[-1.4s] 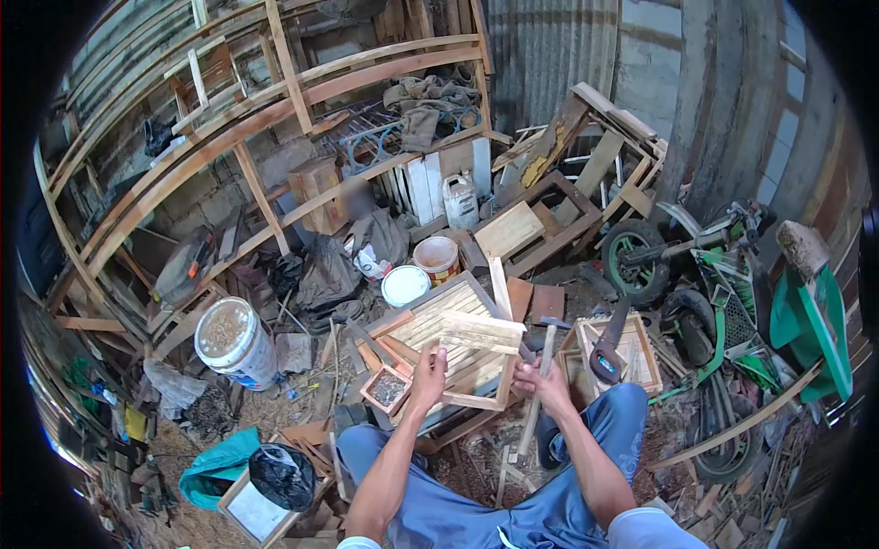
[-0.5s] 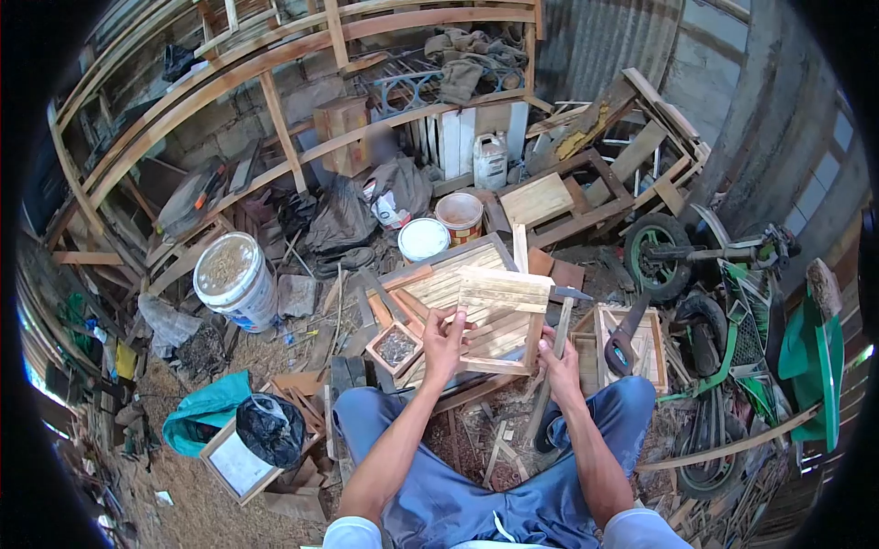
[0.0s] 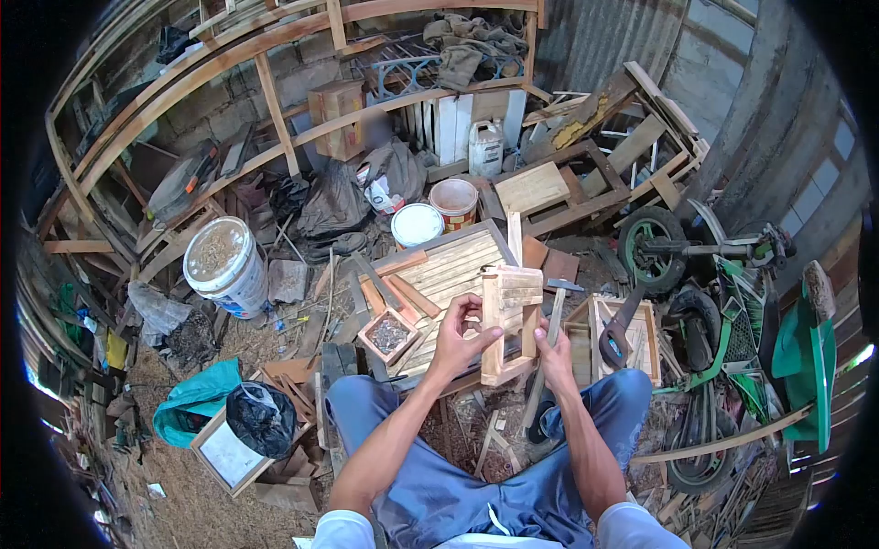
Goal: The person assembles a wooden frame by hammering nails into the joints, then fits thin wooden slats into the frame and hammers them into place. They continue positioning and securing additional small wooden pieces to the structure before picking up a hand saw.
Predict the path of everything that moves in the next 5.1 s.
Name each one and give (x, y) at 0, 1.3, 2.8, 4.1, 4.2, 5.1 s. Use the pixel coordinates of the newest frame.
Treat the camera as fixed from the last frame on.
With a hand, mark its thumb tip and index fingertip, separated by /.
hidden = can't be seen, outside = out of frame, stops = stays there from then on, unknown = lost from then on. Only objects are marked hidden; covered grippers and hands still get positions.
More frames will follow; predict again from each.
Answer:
small wooden frame with slats: (510, 324) (504, 329) (486, 322) stops
hammer with wooden handle: (552, 336) (541, 343) (546, 344) (648, 378) (646, 374) (653, 372)
left hand: (502, 333)/(480, 300) (498, 334)/(488, 286) (454, 325)/(443, 302) (643, 345)/(647, 341) (638, 344)/(641, 337) (655, 349)/(645, 336)
right hand: (535, 330)/(536, 320) (525, 337)/(527, 330) (533, 339)/(537, 325) (640, 360)/(651, 362) (634, 363)/(650, 364) (642, 360)/(655, 358)

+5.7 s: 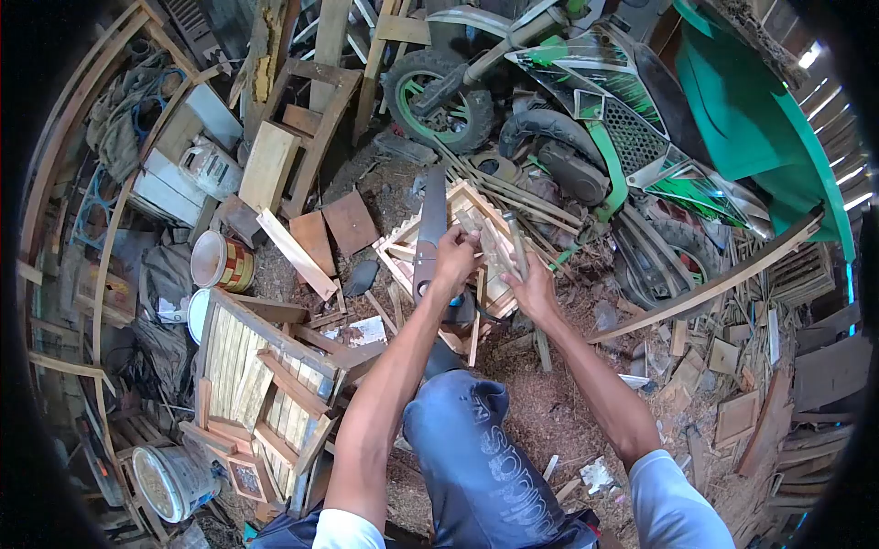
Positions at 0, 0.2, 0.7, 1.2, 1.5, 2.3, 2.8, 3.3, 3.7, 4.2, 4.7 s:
small wooden frame with slats: (282, 406) (282, 406) (282, 406) (282, 406) (282, 406) (282, 406) (284, 413) (282, 414) (283, 417) (286, 424) (285, 424)
hammer with wooden handle: (526, 274) (529, 268) (301, 271) (262, 397) (273, 384) (306, 386) (298, 389) (298, 391) (306, 391) (313, 396) (313, 399)
thin wooden slat: (494, 244) (472, 245) (216, 313) (224, 431) (236, 414) (266, 409) (266, 409) (264, 408) (267, 410) (272, 418) (274, 417)
left hand: (477, 230)/(478, 232) (446, 222)/(437, 215) (182, 350)/(176, 329) (213, 455)/(215, 449) (225, 440)/(227, 434) (257, 439)/(256, 433) (262, 443)/(262, 437) stops
right hand: (501, 275)/(518, 256) (500, 265)/(513, 252) (271, 288)/(265, 268) (236, 402)/(239, 390) (247, 388)/(248, 377) (287, 392)/(285, 374) (282, 397)/(279, 376) (283, 398)/(277, 376) (289, 400)/(286, 378) (295, 401)/(297, 386) (299, 405)/(297, 389)

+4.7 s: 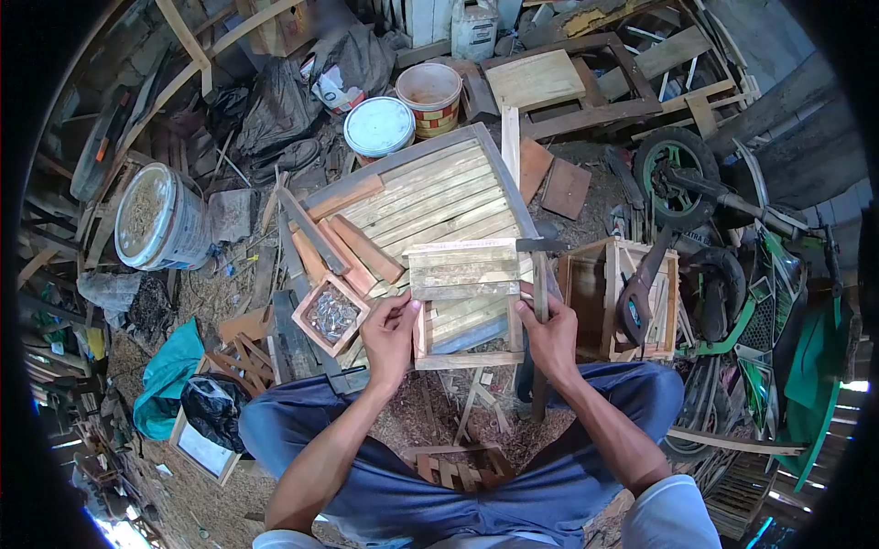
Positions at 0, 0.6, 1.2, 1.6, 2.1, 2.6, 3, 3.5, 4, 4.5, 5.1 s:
hammer with wooden handle: (540, 312) (538, 313) (542, 309) (546, 308) (518, 320) (530, 306) (550, 305) (546, 301) (541, 309) stops
thin wooden slat: (467, 291) (466, 290) (465, 291) (466, 293) (446, 305) (486, 293) (487, 307) (468, 293) stops
left hand: (416, 305)/(411, 294) (414, 305)/(410, 294) (413, 305)/(411, 297) (415, 304)/(407, 289) (437, 294)/(433, 268) (470, 318)/(469, 298) (462, 317)/(463, 298) (417, 303)/(407, 289) (419, 308)/(410, 294) (413, 304)/(408, 292) (412, 305)/(408, 294)
right hand: (520, 305)/(523, 289) (517, 310)/(520, 287) (518, 301)/(521, 287) (520, 298)/(525, 290) (487, 320)/(487, 310) (504, 296)/(506, 281) (522, 295)/(526, 284) (521, 296)/(525, 283) (519, 301)/(525, 291) stops

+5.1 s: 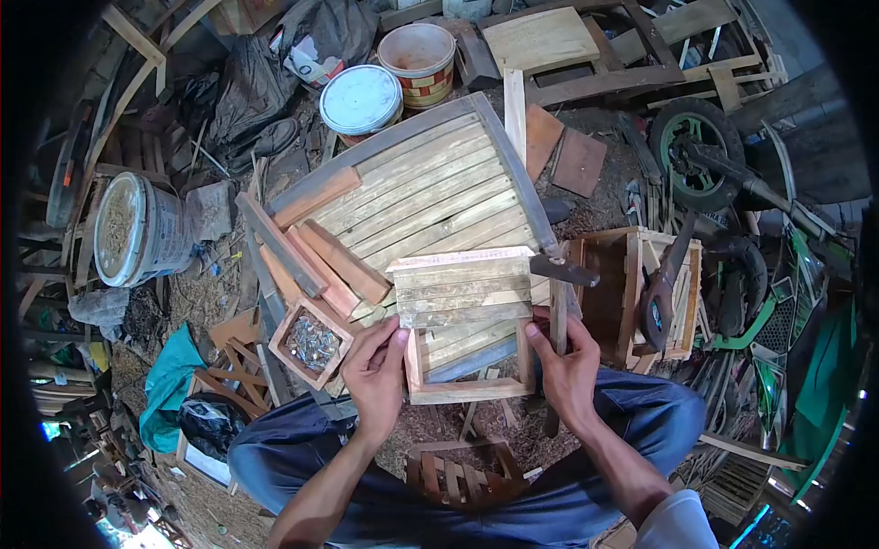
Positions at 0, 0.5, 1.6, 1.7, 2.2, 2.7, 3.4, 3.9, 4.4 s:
hammer with wooden handle: (558, 334) (557, 333) (558, 334) (557, 335) (557, 334) (556, 335) (572, 327) (430, 365) (348, 391)
left hand: (402, 335)/(396, 319) (401, 335)/(396, 318) (406, 338)/(395, 317) (404, 339)/(396, 319) (404, 338)/(395, 319) (402, 336)/(397, 322) (396, 341)/(384, 327) (293, 341)/(293, 336) (298, 347)/(299, 337)
right hand: (531, 330)/(537, 312) (530, 332)/(538, 316) (532, 331)/(538, 316) (532, 330)/(538, 316) (532, 331)/(538, 316) (532, 333)/(537, 310) (539, 327)/(553, 301) (412, 372)/(415, 330) (327, 396)/(326, 354)

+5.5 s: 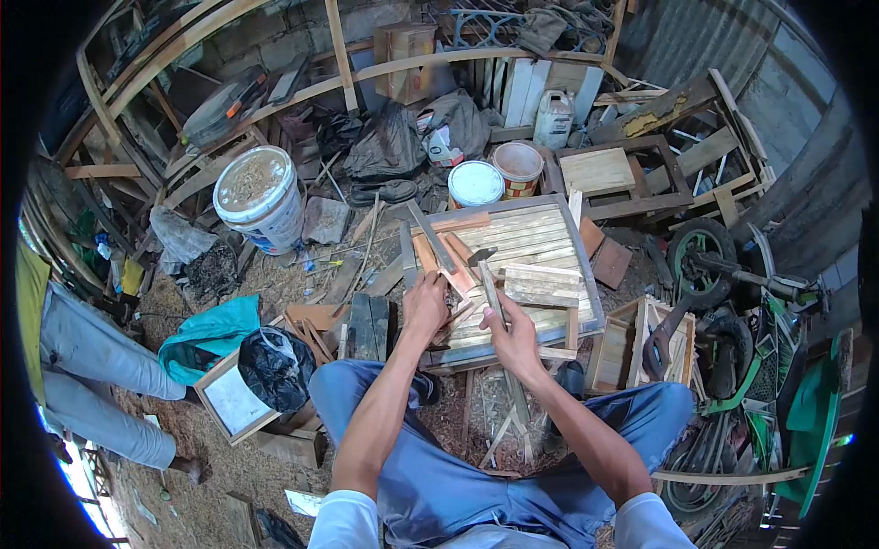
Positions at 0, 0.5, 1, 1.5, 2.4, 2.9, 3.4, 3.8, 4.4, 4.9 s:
hammer with wooden handle: (496, 310) (508, 329) (506, 369) (504, 377) (494, 373) (493, 374) (496, 373) (502, 364) (504, 371) (500, 375)
small metal nail: hidden (451, 274) (462, 336) (471, 348) stops
left hand: (442, 293)/(444, 284) (445, 282)/(447, 273) (463, 339)/(462, 336) (470, 352)/(467, 348) stops
right hand: (488, 312)/(492, 290) (501, 330)/(507, 306) (503, 377)/(506, 361) (503, 388)/(509, 377) (496, 387)/(503, 375) (496, 389)/(501, 376) (497, 387)/(502, 375) (501, 380)/(506, 369) (502, 383)/(508, 372) (500, 387)/(506, 376)

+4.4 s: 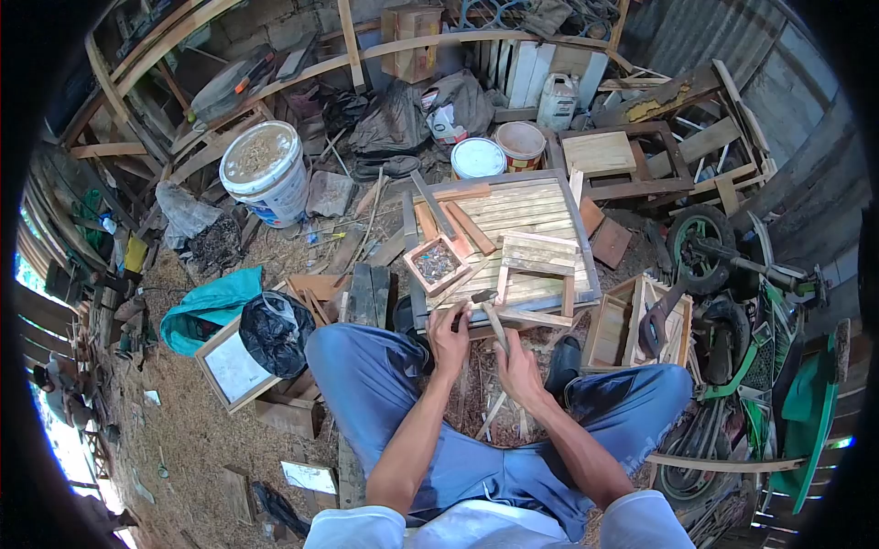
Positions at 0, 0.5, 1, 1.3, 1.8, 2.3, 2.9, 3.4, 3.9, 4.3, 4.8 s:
hammer with wooden handle: (500, 334) (496, 338) (499, 329) (497, 329) (495, 330) (493, 333) (557, 313) (588, 323) (599, 299) (586, 293) (584, 291)
small metal nail: (468, 305) (467, 312) (471, 312) (471, 312) (470, 312) (471, 312) (518, 315) (564, 317) hidden hidden hidden
left hand: (467, 314)/(465, 307) (471, 315)/(467, 312) (472, 316)/(469, 313) (473, 317)/(468, 313) (471, 315)/(468, 313) (471, 316)/(467, 315) (542, 335)/(551, 325) (562, 319)/(559, 310) (528, 262)/(527, 262) (496, 263)/(495, 261) (498, 265)/(496, 262)
right hand: (498, 346)/(504, 335) (496, 350)/(502, 340) (499, 346)/(506, 338) (497, 348)/(504, 337) (495, 348)/(501, 340) (496, 350)/(501, 336) (549, 326)/(550, 322) (575, 318)/(568, 322) (588, 291)/(586, 289) (575, 284)/(576, 280) (572, 292)/(577, 283)

